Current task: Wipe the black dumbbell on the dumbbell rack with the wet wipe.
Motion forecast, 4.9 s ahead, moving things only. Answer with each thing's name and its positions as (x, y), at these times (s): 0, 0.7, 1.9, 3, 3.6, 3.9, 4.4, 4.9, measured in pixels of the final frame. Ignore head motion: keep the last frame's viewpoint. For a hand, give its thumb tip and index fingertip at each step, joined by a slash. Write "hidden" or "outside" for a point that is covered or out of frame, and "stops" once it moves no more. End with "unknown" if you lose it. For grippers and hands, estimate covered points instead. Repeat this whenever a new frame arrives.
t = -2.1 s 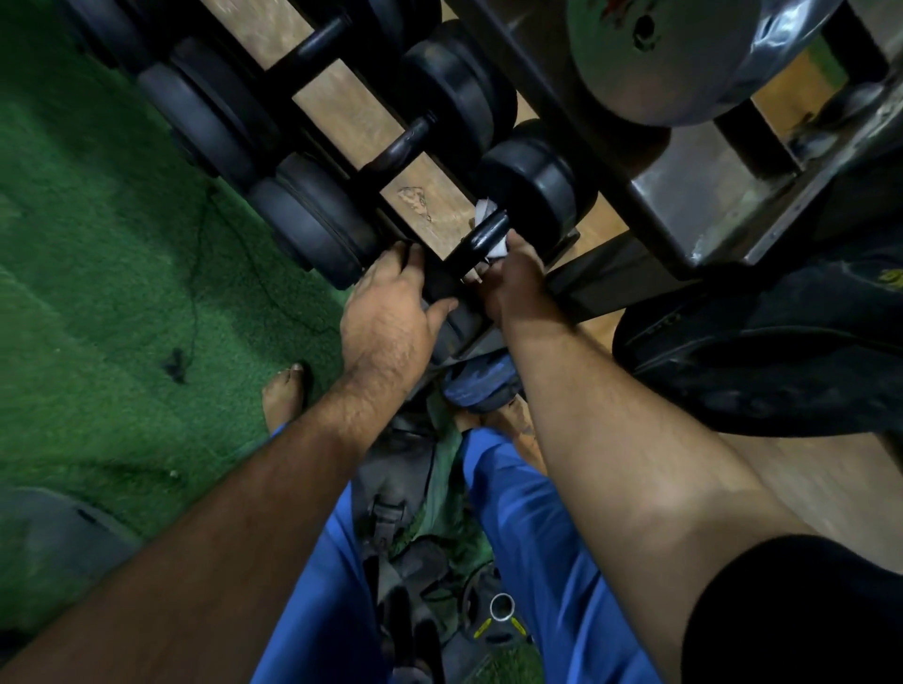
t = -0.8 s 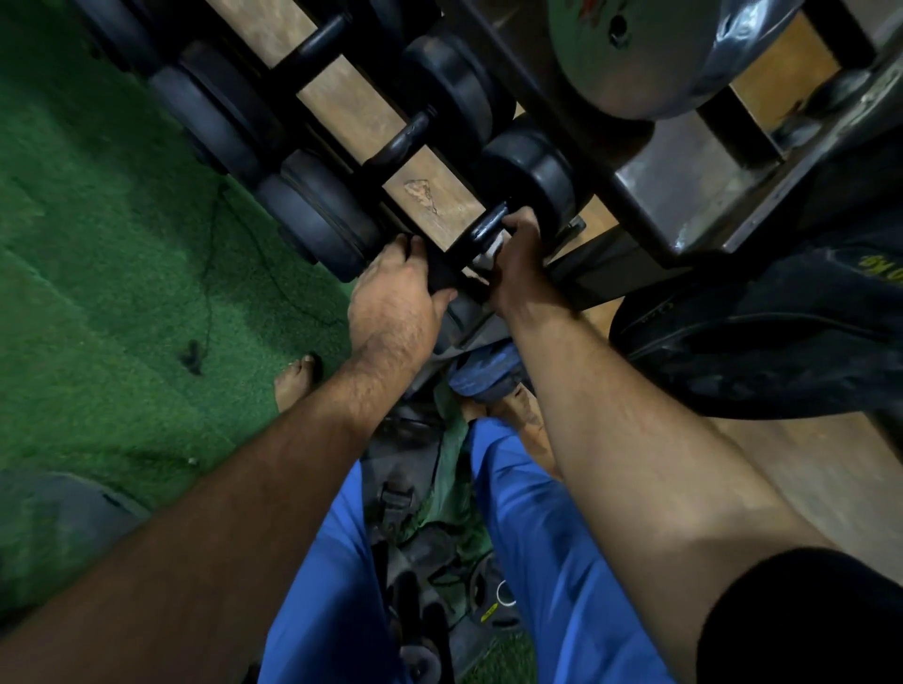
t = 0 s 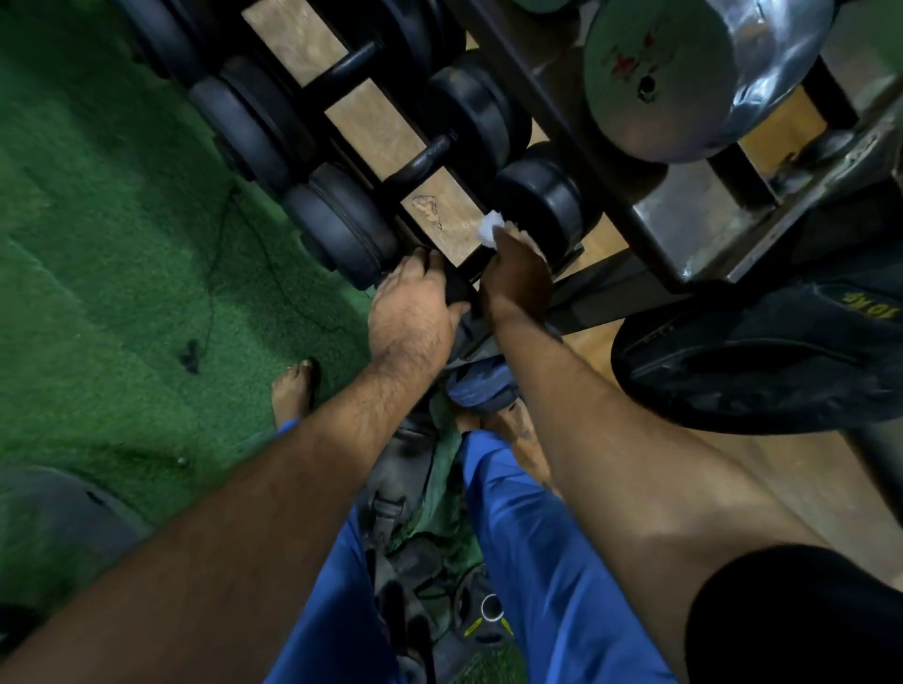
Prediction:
white wet wipe: (491, 228) hidden (425, 131) (394, 165) (398, 175) (424, 140) (450, 162) (431, 157)
left hand: (464, 300)/(429, 246) (465, 298)/(430, 246) (385, 200)/(373, 199) (377, 196)/(356, 164) (383, 203)/(336, 150) (384, 203)/(343, 150) stops
right hand: (501, 246)/(495, 227) (471, 264)/(467, 258) (449, 178)/(422, 133) (398, 182)/(385, 163) (401, 184)/(380, 170) (430, 173)/(418, 145) (454, 167)/(448, 165) (440, 145)/(424, 154)

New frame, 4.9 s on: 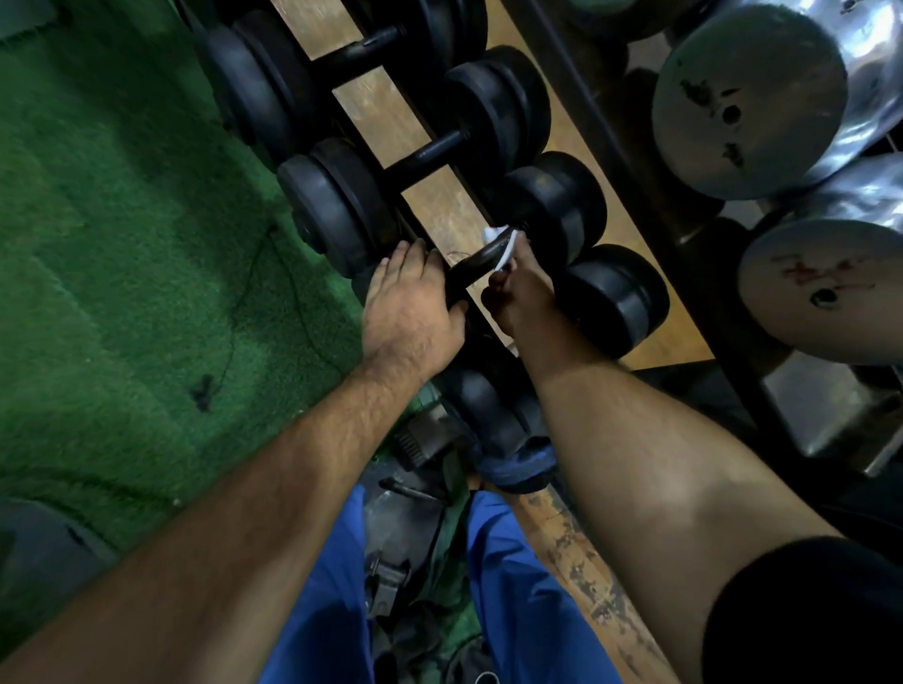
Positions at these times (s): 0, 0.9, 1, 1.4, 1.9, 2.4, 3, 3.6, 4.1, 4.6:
white wet wipe: (502, 245) (473, 267) (475, 264) (465, 276) (473, 290) (475, 261) (502, 246) (489, 257) (476, 298) (458, 202)
left hand: (462, 298)/(430, 243) (449, 310)/(429, 243) (449, 309)/(430, 243) (449, 308)/(433, 245) (449, 309)/(432, 247) (449, 309)/(434, 247) (449, 308)/(435, 245) (447, 309)/(432, 244) (433, 300)/(421, 244) (414, 229)/(410, 198)
right hand: (513, 236)/(496, 243) (464, 249)/(461, 276) (466, 245)/(458, 275) (461, 252)/(453, 274) (485, 307)/(473, 291) (463, 256)/(460, 267) (492, 242)/(487, 248) (459, 250)/(456, 265) (465, 273)/(470, 280) (448, 211)/(448, 200)

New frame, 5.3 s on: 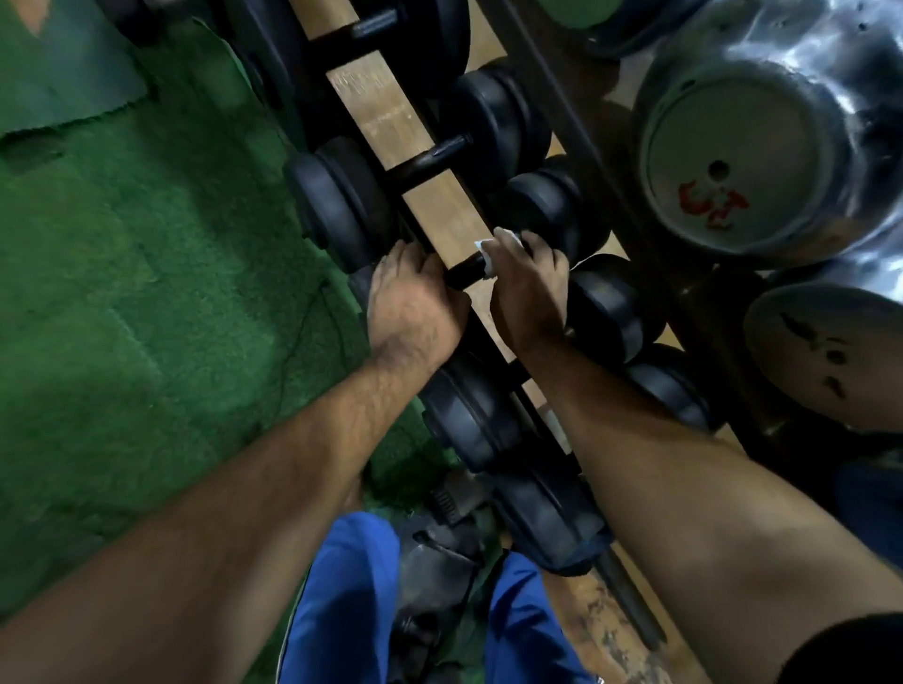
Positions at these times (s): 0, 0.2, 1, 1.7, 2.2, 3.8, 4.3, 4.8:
white wet wipe: (492, 248) (493, 248) (472, 268) (473, 260) hidden hidden (497, 268) (469, 268)
left hand: (449, 293)/(432, 286) (449, 293)/(433, 281) (444, 323)/(397, 261) (441, 328)/(392, 265) (444, 325)/(409, 256) (443, 325)/(425, 255) stops
right hand: (502, 263)/(487, 245) (511, 259)/(500, 241) (476, 290)/(455, 259) (474, 289)/(454, 267) (446, 294)/(436, 274) unknown

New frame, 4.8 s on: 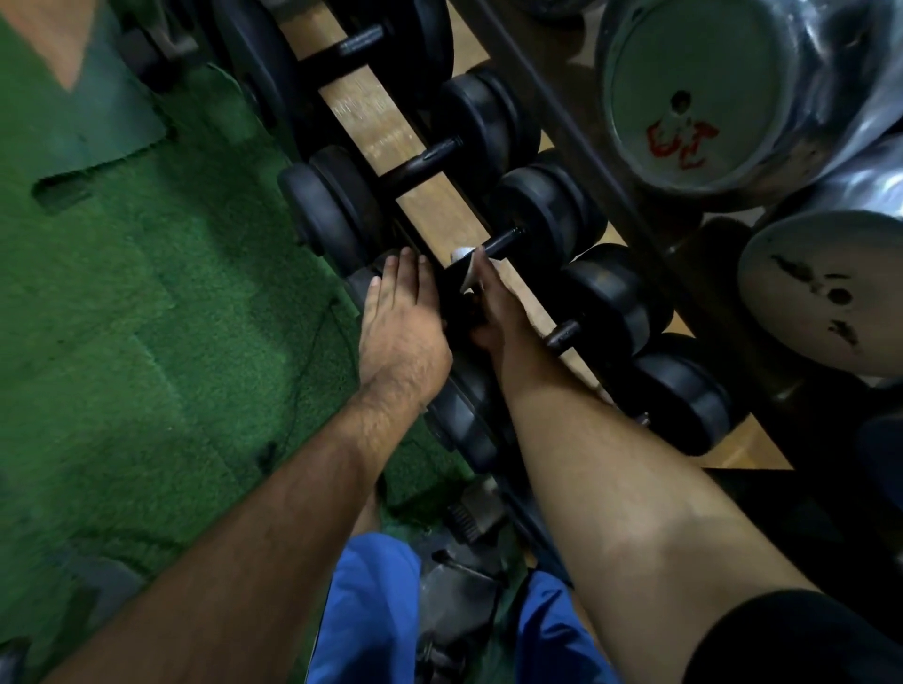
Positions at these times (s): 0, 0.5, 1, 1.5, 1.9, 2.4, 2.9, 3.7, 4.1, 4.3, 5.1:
white wet wipe: (466, 265) (488, 251) (481, 251) (489, 245) (477, 247) (463, 258) (450, 268) (442, 224) (443, 182) (430, 125) (408, 155)
left hand: (436, 317)/(416, 249) (442, 315)/(417, 248) (425, 315)/(413, 249) (425, 309)/(410, 246) (423, 310)/(412, 247) (422, 312)/(413, 246) (426, 311)/(408, 243) (408, 329)/(414, 245) (407, 254)/(401, 247) (382, 181)/(364, 143) (387, 196)/(348, 134)
right hand: (464, 253)/(450, 281) (472, 250)/(489, 263) (490, 254)/(474, 235) (491, 256)/(480, 240) (485, 249)/(477, 243) (438, 269)/(441, 276) (449, 270)/(446, 267) (465, 232)/(449, 228) (455, 185)/(448, 191) (443, 142)/(444, 134) (409, 163)/(403, 153)

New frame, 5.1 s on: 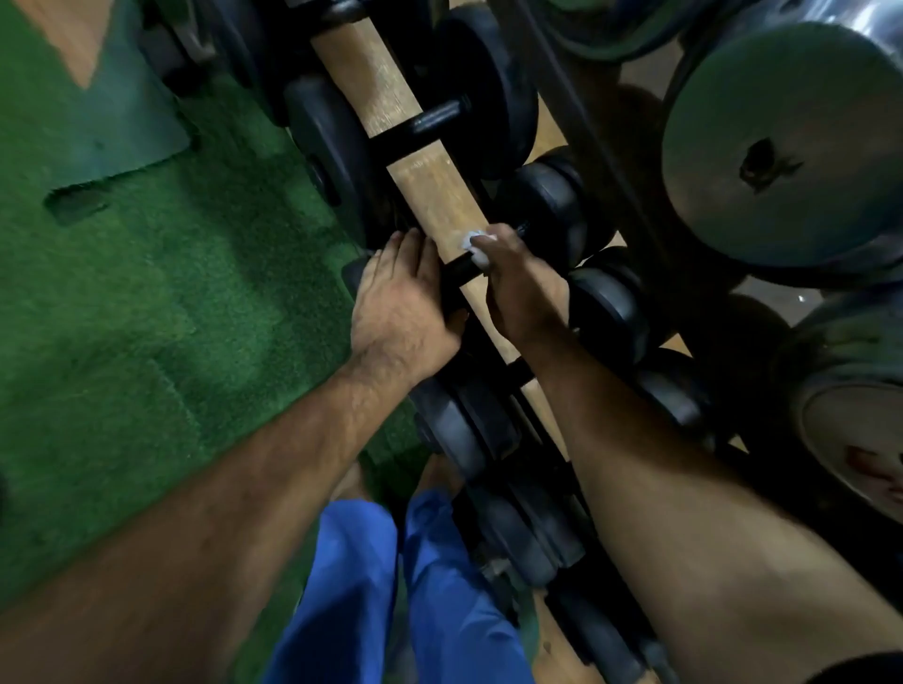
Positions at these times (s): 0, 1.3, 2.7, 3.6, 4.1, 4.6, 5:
white wet wipe: (477, 247) hidden (511, 257) (487, 242) (467, 258) (484, 276) (484, 274)
left hand: (461, 308)/(423, 235) (461, 316)/(427, 229) (463, 322)/(433, 260) (460, 326)/(435, 260) (460, 325)/(437, 243) (435, 330)/(400, 233) (444, 323)/(405, 229)
right hand: (479, 259)/(470, 242) (463, 277)/(464, 267) (504, 254)/(491, 258) (503, 258)/(484, 265) (480, 268)/(460, 275) (489, 262)/(471, 273) (489, 267)/(474, 284)

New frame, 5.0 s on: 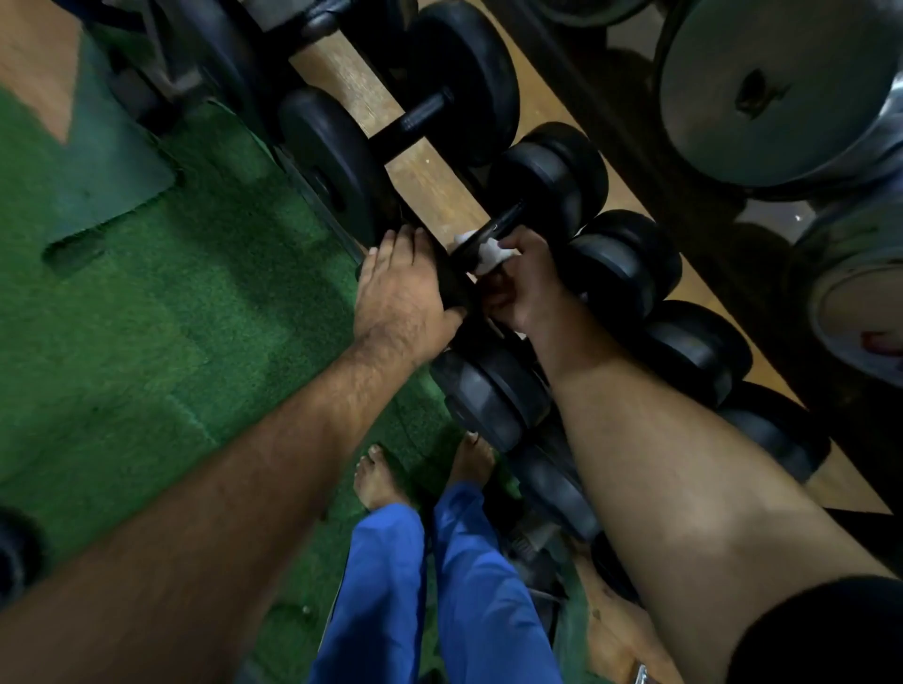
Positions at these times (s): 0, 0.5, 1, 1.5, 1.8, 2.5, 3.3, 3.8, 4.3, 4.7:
white wet wipe: (491, 254) (511, 244) (506, 223) (497, 224) (488, 217) (468, 234) (416, 108) hidden hidden hidden
left hand: (463, 304)/(412, 221) (469, 297)/(418, 216) (470, 298)/(418, 216) (470, 297)/(418, 217) (469, 298)/(418, 217) (445, 272)/(429, 234) (371, 116)/(357, 131) (368, 121)/(356, 128) (342, 104)/(327, 70) (344, 112)/(316, 71)
right hand: (495, 246)/(483, 265) (516, 229)/(499, 247) (500, 254)/(492, 224) (501, 218)/(495, 209) (479, 239)/(467, 234) (477, 236)/(465, 220) (434, 119)/(418, 94) (388, 112)/(398, 136) (377, 119)/(371, 129) (380, 124)/(381, 134)

